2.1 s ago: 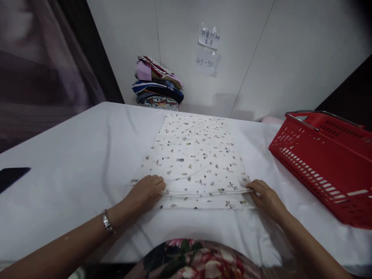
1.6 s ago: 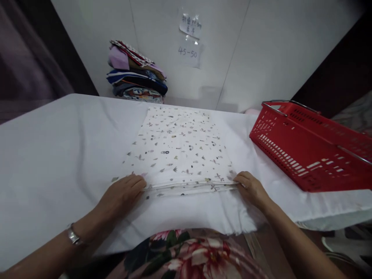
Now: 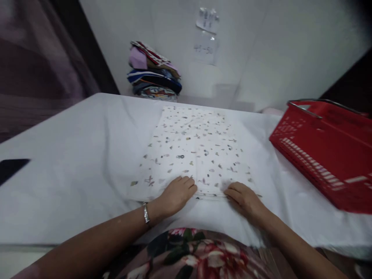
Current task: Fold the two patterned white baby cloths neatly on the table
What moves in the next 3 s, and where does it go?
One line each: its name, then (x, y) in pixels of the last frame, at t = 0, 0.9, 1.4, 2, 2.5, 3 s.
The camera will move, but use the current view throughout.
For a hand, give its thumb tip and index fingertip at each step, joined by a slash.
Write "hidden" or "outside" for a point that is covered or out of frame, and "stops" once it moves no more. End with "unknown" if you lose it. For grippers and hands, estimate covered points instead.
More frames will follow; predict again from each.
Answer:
white patterned baby cloth: (195, 149) (201, 153) (194, 152) (195, 151) (195, 152) (193, 138)
left hand: (192, 193)/(194, 193) (126, 191)/(139, 183) (125, 201)/(147, 185) (135, 193)/(156, 181) (142, 189)/(158, 183) (156, 144)/(160, 147)

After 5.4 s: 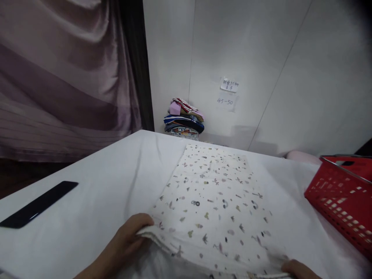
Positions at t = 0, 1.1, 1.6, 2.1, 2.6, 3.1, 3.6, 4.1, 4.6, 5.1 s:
white patterned baby cloth: (215, 200) (221, 202) (218, 183) (215, 179) (217, 178) (218, 179) (238, 207) (241, 200) (236, 198) (235, 201)
left hand: (148, 233)/(152, 225) (171, 168)/(171, 166) unknown

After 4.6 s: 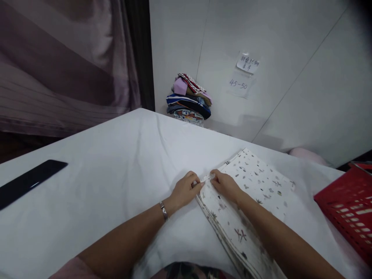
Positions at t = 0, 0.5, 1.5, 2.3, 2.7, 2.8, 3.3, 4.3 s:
white patterned baby cloth: (247, 198) (246, 200) (241, 198) (241, 197) (240, 196) (240, 196) (239, 194) (238, 193)
left hand: (203, 184)/(200, 187) (200, 190)/(199, 191) (193, 187)/(195, 185) stops
right hand: (213, 181)/(209, 175) (216, 182)/(212, 179) (229, 170)/(224, 163) (232, 160)/(230, 161) (235, 162)/(230, 159) (239, 161)/(234, 157) (240, 156)/(238, 153) (241, 153)/(241, 151)

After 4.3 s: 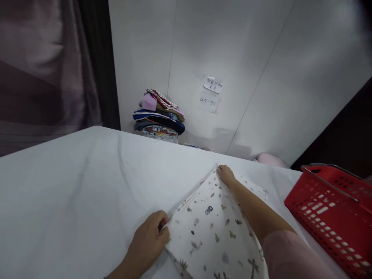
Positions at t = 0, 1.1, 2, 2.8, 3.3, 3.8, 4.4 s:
white patterned baby cloth: (220, 222) (223, 227) (226, 229) (198, 196) (201, 202) (221, 226) (220, 239)
left hand: (162, 230)/(165, 228) (163, 232)/(166, 228) (180, 215)/(176, 217) (152, 202)/(148, 209) (153, 212)/(147, 210) (185, 278)/(171, 245) (169, 269)/(167, 275)
right hand: (218, 169)/(218, 167) (211, 178)/(213, 172) unknown

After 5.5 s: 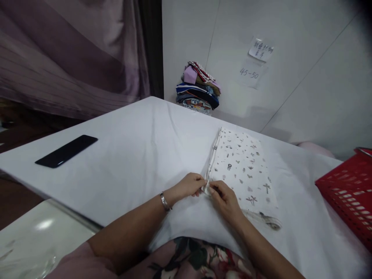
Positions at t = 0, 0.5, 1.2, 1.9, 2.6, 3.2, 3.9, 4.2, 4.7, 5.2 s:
left hand: (208, 182)/(204, 188) (205, 182)/(205, 188) (206, 188)/(204, 189) (211, 182)/(204, 180) (205, 185)/(202, 187) (209, 182)/(203, 189) (207, 181)/(206, 189) (207, 189)/(205, 190) (206, 186)/(204, 189) (209, 185)/(205, 190)
right hand: (212, 190)/(209, 189) (208, 196)/(207, 187) (214, 190)/(209, 185) (223, 187)/(218, 179) (213, 192)/(207, 187) (228, 184)/(223, 176) (211, 192)/(207, 187) (212, 191)/(206, 187) (214, 191)/(208, 185) (210, 193)/(206, 183)

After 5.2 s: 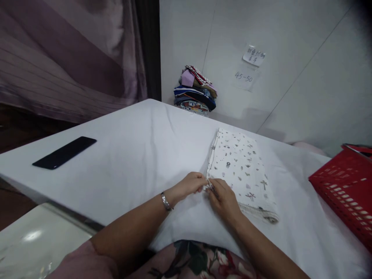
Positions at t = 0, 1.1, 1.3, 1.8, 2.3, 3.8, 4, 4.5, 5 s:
left hand: (209, 182)/(205, 186) (212, 184)/(207, 174) (209, 185)/(207, 174) (205, 187)/(206, 179) (205, 186)/(207, 183) (204, 185)/(207, 183) (204, 185)/(207, 182) (204, 188)/(209, 172) (204, 187)/(209, 179)
right hand: (210, 190)/(206, 181) (220, 178)/(215, 176) (222, 154)/(216, 152) (218, 152)/(214, 154) (214, 149)/(210, 151) (212, 160)/(209, 163) (214, 160)/(212, 163) (217, 158)/(211, 159) (215, 155)/(210, 153)

